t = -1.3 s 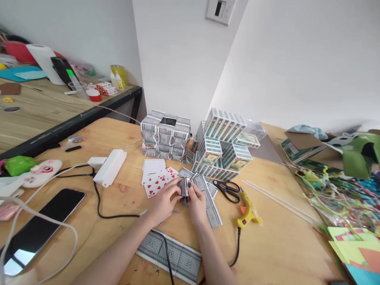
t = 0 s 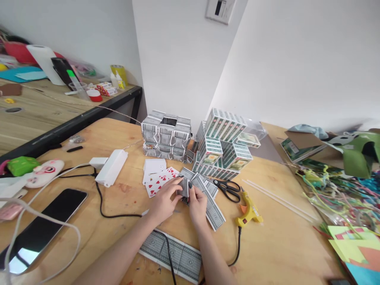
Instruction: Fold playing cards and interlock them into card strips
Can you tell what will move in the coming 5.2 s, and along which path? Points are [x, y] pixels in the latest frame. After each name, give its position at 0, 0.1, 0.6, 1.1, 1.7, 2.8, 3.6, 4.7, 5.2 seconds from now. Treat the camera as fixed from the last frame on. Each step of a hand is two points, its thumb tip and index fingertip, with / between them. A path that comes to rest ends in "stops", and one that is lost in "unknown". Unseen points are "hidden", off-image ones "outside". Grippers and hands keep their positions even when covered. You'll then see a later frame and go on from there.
folded grey-backed card piece: [186, 188] [184, 188] [182, 188] [180, 190] [180, 195] [185, 195] [180, 195] stops
red hearts playing card: [154, 185] [154, 185] [154, 185] [154, 185] [154, 185] [162, 182] [164, 190] [190, 185] [191, 182]
second red hearts playing card: [164, 177] [164, 177] [164, 177] [164, 177] [164, 177] [164, 177] [164, 177] [164, 180] [172, 185]
left hand: [178, 195]/[183, 190] [178, 194]/[182, 184] [177, 193]/[183, 179] [175, 187]/[178, 181] [176, 187]/[175, 191] [165, 188]/[162, 173] [163, 180]/[162, 181] [163, 183]/[158, 176] [167, 183]/[168, 177]
right hand: [191, 187]/[184, 191] [190, 188]/[183, 188] [183, 195]/[180, 183] unknown

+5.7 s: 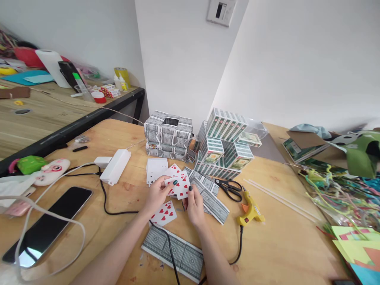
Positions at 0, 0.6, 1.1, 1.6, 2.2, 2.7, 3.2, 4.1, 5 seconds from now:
left hand: [175, 183]/[174, 180] [176, 186]/[177, 181] [176, 185]/[177, 187] [176, 183]/[176, 188] [177, 184]/[177, 189] [175, 182]/[177, 183] [174, 181]/[176, 181] [174, 182]/[175, 184] [174, 182]/[175, 185]
right hand: [189, 189]/[186, 197] [186, 189]/[187, 198] [191, 185]/[189, 194] [192, 184]/[191, 193] [191, 185]/[192, 193] [189, 184]/[188, 189] [187, 185]/[186, 185] stops

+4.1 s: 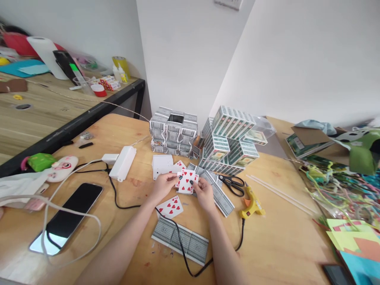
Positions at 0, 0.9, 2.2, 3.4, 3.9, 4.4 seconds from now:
right hand: [193, 182]/[190, 180] [192, 182]/[190, 180] [191, 183]/[192, 188] stops

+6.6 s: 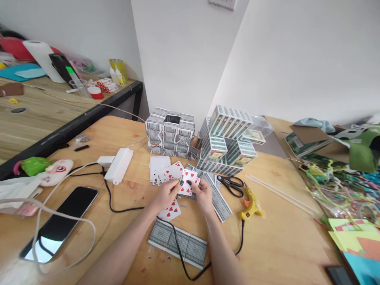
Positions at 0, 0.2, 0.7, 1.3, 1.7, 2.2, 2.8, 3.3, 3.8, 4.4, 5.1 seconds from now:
left hand: [180, 185]/[174, 193] [180, 183]/[173, 191] [179, 182]/[174, 192] [186, 189]/[191, 189] [184, 189]/[187, 191] [182, 188]/[186, 187] [186, 189]/[190, 192] [185, 188]/[188, 185] [181, 185]/[182, 187] [184, 185]/[182, 193] [184, 186]/[178, 195]
right hand: [191, 183]/[192, 184] [190, 183]/[189, 183] [192, 182]/[188, 179] [193, 183]/[192, 183] [195, 182]/[193, 177] [194, 182]/[192, 176] [193, 184]/[189, 185] [192, 183]/[189, 187] [191, 184]/[187, 183] [199, 180]/[187, 178] [194, 182]/[189, 190]

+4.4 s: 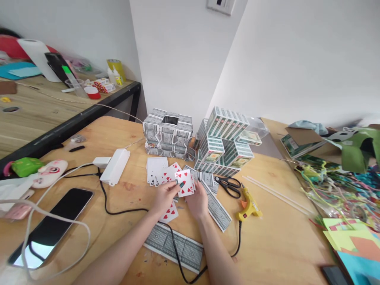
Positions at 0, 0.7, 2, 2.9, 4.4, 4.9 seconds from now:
red hearts playing card: [185, 183] [184, 186] [181, 187] [181, 190] [177, 194] [177, 190]
second red hearts playing card: [183, 183] [183, 187] [180, 187] [180, 190] stops
left hand: [181, 186]/[179, 194] [181, 187]/[175, 196] [177, 183]/[178, 173] [177, 184]/[179, 181] [175, 185]/[182, 184] [177, 182]/[181, 180]
right hand: [196, 181]/[185, 179] [191, 183]/[187, 191] [189, 183]/[187, 175] [188, 185]/[187, 182] [186, 184]/[186, 189] [183, 186]/[184, 189]

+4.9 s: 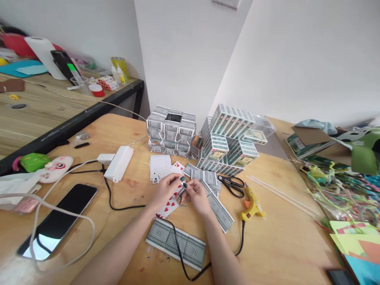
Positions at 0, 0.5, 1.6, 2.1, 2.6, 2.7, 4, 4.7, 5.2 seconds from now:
red hearts playing card: [180, 188] [180, 190] [181, 192] [180, 192] [179, 192] [179, 191] [183, 186] [186, 182] [185, 183]
second red hearts playing card: [179, 189] [179, 190] [181, 193] [180, 193] [179, 192] [179, 192] [182, 186] [185, 183] [184, 184]
left hand: [180, 181]/[183, 178] [182, 182]/[186, 182] [182, 184]/[183, 185] [180, 183]/[181, 186] [179, 181]/[179, 187] [179, 180]/[179, 186] [179, 179]/[179, 178] [180, 182]/[182, 180] [179, 182]/[182, 181]
right hand: [186, 184]/[187, 187] [184, 185]/[180, 191] [183, 186]/[181, 195] [184, 194]/[180, 195] [182, 190]/[179, 194] [182, 189]/[179, 194] [188, 184]/[187, 184] [192, 183]/[192, 173] [191, 183]/[185, 180]

